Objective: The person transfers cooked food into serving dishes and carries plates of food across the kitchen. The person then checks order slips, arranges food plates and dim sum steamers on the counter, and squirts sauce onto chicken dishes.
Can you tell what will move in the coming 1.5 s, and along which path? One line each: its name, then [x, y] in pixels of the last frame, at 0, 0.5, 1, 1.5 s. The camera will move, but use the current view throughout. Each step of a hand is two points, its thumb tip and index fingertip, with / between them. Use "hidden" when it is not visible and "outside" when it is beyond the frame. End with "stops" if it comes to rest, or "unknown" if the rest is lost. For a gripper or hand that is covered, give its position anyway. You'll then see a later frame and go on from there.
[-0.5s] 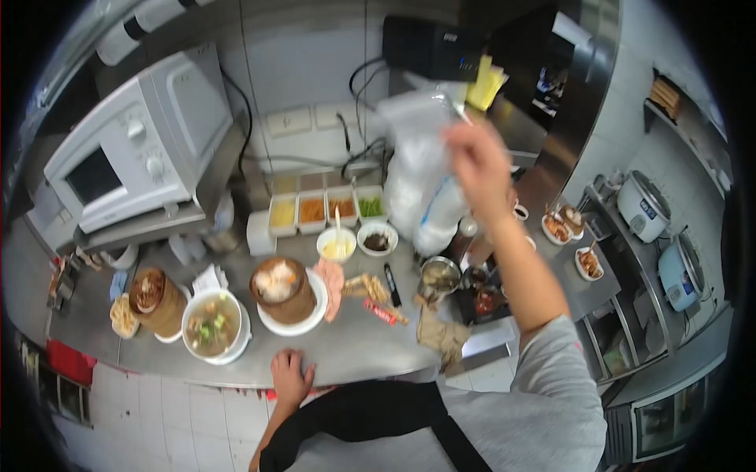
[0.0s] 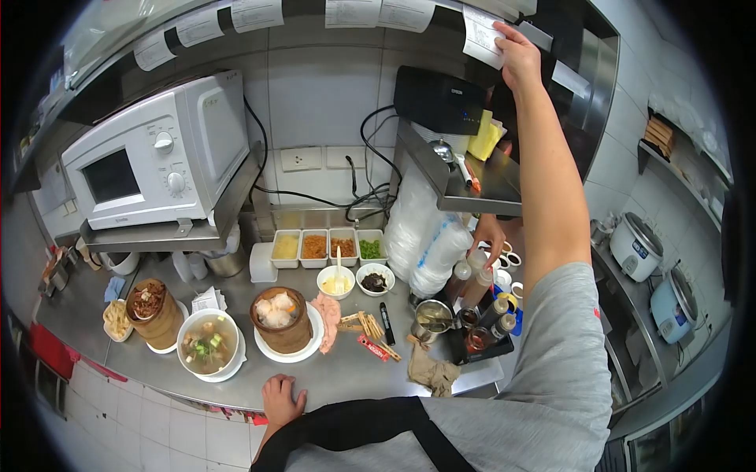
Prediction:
left hand: [304, 395]/[294, 382] [304, 395]/[293, 380] [304, 395]/[293, 380] [265, 398]/[256, 393]
right hand: [494, 36]/[491, 21] [435, 9]/outside [459, 22]/[440, 1] [427, 126]/[422, 84]

